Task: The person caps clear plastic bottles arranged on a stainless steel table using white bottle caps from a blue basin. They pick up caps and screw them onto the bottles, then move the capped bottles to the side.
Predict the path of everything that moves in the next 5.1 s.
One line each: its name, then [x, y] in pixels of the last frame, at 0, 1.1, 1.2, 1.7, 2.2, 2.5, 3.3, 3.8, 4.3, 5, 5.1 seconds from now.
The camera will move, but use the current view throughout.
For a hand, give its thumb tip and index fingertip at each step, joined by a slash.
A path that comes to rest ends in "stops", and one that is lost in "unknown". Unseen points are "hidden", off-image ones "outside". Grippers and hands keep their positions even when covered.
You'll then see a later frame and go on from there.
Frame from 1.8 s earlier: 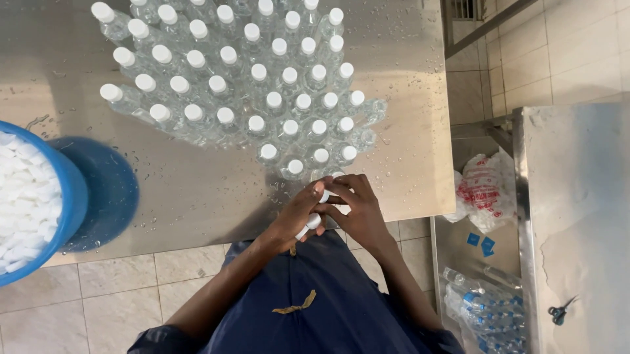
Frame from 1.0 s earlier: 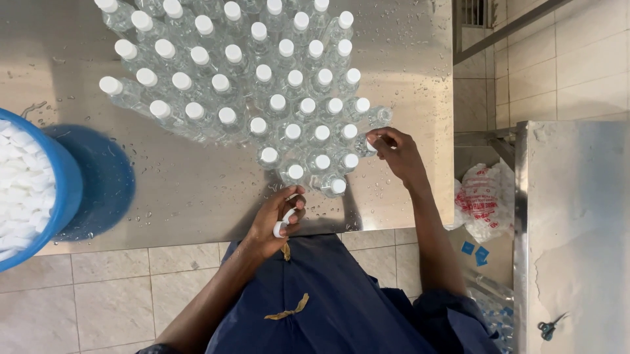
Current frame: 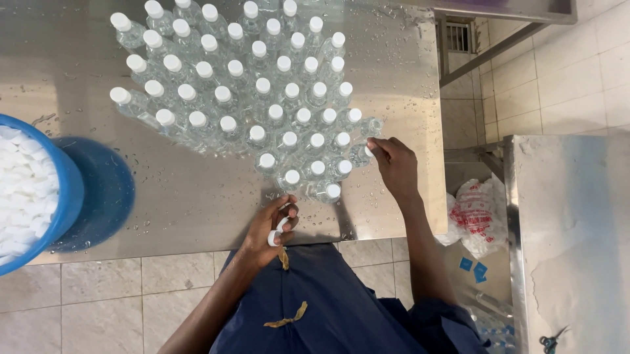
white bottle cap: [282, 223] [303, 214] [305, 215] [319, 213] [388, 135] [371, 119] [392, 113] [380, 129] stops
white bottle cap: [274, 238] [291, 226] [293, 227] [305, 235] [285, 232] [238, 229] hidden hidden hidden hidden hidden
blue basin of white caps: [22, 194] [22, 194] [22, 194] [22, 194] [22, 194] [22, 194] [22, 194] [12, 200] [143, 263] [363, 257] [386, 247]
left hand: [284, 196]/[294, 200] [304, 188]/[314, 193] [308, 186]/[318, 190] [312, 187]/[335, 196] [270, 191]/[300, 203] [231, 214]/[235, 209] outside [38, 255]/[27, 245] [148, 327]/[131, 312] [328, 296]/[315, 273] [348, 274]/[331, 249]
right hand: [367, 143]/[367, 142] [363, 146]/[360, 142] [364, 144]/[369, 137] [312, 220]/[313, 202] [395, 130]/[387, 122] [380, 113]/[373, 108] [396, 108]/[389, 107] [378, 173]/[374, 167] [249, 259]/[254, 233] [409, 294]/[408, 278] [424, 286]/[422, 272]

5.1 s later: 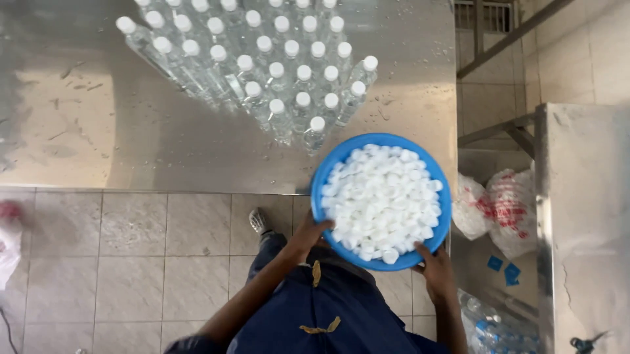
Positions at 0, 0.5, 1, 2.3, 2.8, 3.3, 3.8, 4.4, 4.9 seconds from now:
blue basin of white caps: [381, 202] [437, 127] [423, 120] stops
clear bottle with white cap: hidden hidden [237, 115] [12, 117] outside outside outside outside outside
left hand: [335, 219]/[324, 200] [257, 190]/[259, 177] [142, 205]/[152, 194] [126, 143]/[141, 134] [29, 171]/[96, 149] [23, 175]/[59, 181] [2, 178]/[55, 174] [13, 155]/outside outside
right hand: [415, 240]/[418, 231] [425, 177]/[454, 180] [269, 96]/[280, 82] [133, 114]/[121, 99] [98, 115]/[127, 125] [92, 115]/[121, 127] [1, 116]/[47, 129] [7, 96]/[41, 139] [78, 103]/[98, 109]

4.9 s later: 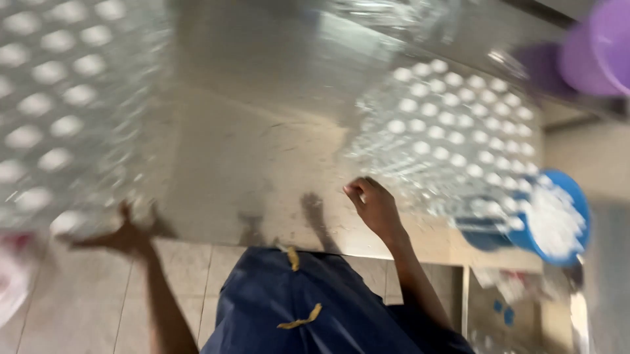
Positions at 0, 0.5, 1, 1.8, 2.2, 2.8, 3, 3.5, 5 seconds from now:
clear bottle with white cap: hidden [380, 140] [356, 198] [315, 276] [288, 221] [210, 201] [180, 205] [141, 190] [106, 182]
left hand: [123, 194]/[58, 239] [242, 201]/[202, 191] [344, 228]/[340, 182] [308, 288]/[333, 263] [288, 223]/[296, 202] [232, 196]/[206, 178] [208, 198]/[171, 186] [159, 194]/[100, 228] [325, 208]/[319, 197]
right hand: [347, 187]/[350, 191] [379, 128]/[390, 124] [367, 183]/[370, 170] [371, 266]/[372, 241] [326, 201]/[341, 212] [217, 199]/[222, 180] [200, 204]/[198, 180] [333, 209]/[330, 202] [372, 179]/[374, 169]

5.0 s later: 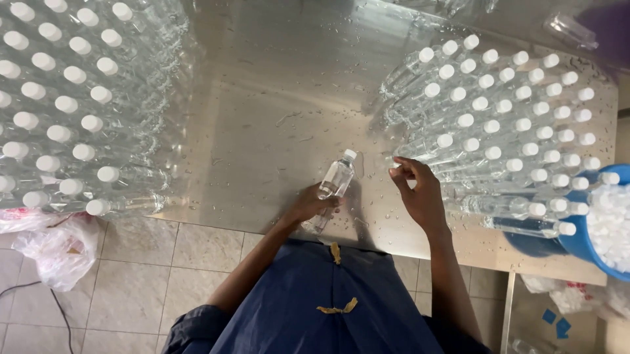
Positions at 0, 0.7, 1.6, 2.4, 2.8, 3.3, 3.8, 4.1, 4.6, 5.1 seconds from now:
clear bottle with white cap: [334, 187] [331, 191] [304, 211] [243, 162] [169, 154] [144, 144] stops
clear bottle with white cap: hidden hidden hidden hidden hidden hidden hidden [406, 102] [354, 152] [317, 172]
left hand: [344, 201]/[339, 189] [348, 214]/[351, 194] [312, 230]/[332, 232] [277, 177]/[255, 157] [211, 155]/[174, 155] [209, 165]/[210, 158] [176, 168]/[174, 157] [233, 161]/[234, 150] [352, 187]/[344, 142] [325, 175]/[324, 173]
right hand: [391, 171]/[395, 160] [377, 169]/[369, 161] [377, 216]/[381, 199] [350, 161]/[347, 193] [342, 183]/[345, 203] [387, 153]/[382, 172] [411, 137]/[414, 136] [420, 94]/[433, 85] [375, 150]/[382, 142] [367, 170]/[368, 165]

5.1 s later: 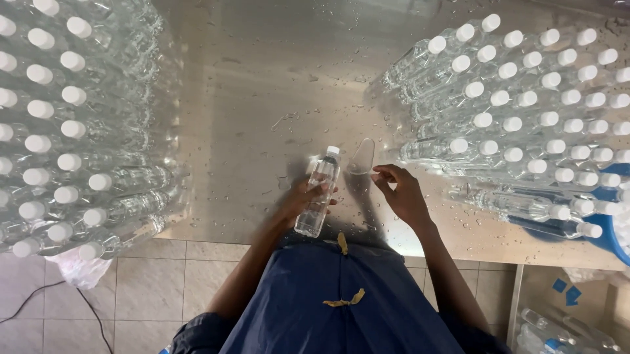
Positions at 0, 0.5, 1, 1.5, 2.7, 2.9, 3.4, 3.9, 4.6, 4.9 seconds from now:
clear bottle with white cap: [318, 194] [321, 193] [316, 221] [324, 231] [300, 167] [194, 146] [140, 153] stops
clear bottle with white cap: hidden hidden hidden hidden hidden hidden hidden [412, 66] [339, 201] [344, 224]
left hand: [328, 185]/[327, 178] [327, 180]/[335, 175] [317, 224]/[343, 207] [324, 238]/[352, 222] [309, 175]/[294, 148] [230, 141]/[197, 135] [215, 159]/[212, 148] [197, 163]/[194, 156] [339, 220]/[357, 192] [339, 243]/[362, 221]
right hand: [373, 176]/[374, 169] [366, 156]/[356, 143] [367, 197]/[361, 185] [381, 196]/[411, 237] [369, 158]/[371, 201] [367, 185]/[373, 210] [375, 188]/[377, 204] [428, 56]/[443, 33] [375, 189]/[370, 163] [395, 202]/[409, 220]

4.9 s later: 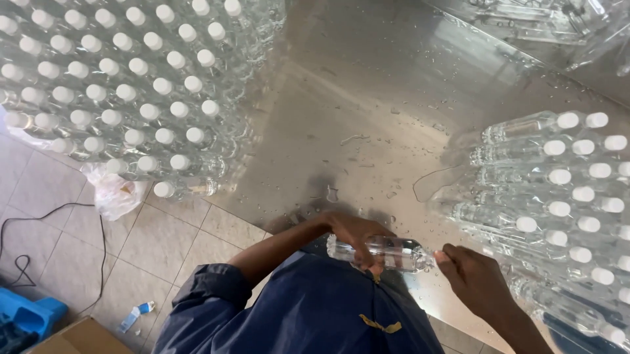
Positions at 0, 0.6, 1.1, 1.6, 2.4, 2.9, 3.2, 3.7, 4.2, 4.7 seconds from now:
clear bottle with white cap: [382, 252] [383, 274] [390, 213] [331, 26] outside hidden hidden hidden hidden hidden
clear bottle with white cap: hidden hidden hidden hidden hidden hidden [511, 153] [452, 173] [385, 237] [388, 243]
left hand: [375, 267]/[400, 255] [367, 279]/[392, 296] [381, 210]/[405, 201] [347, 41]/[321, 16] outside [344, 42]/[346, 39] [405, 159]/[405, 147] [430, 202]/[429, 160] [372, 254]/[400, 232] [368, 257]/[400, 235]
right hand: [441, 249]/[449, 272] [446, 306]/[456, 288] [424, 220]/[436, 245] [434, 231]/[429, 255] [433, 224]/[426, 243] [505, 205]/[504, 204] [532, 147]/[551, 141] [472, 170]/[482, 161] [438, 242]/[439, 231] [437, 270]/[446, 245]

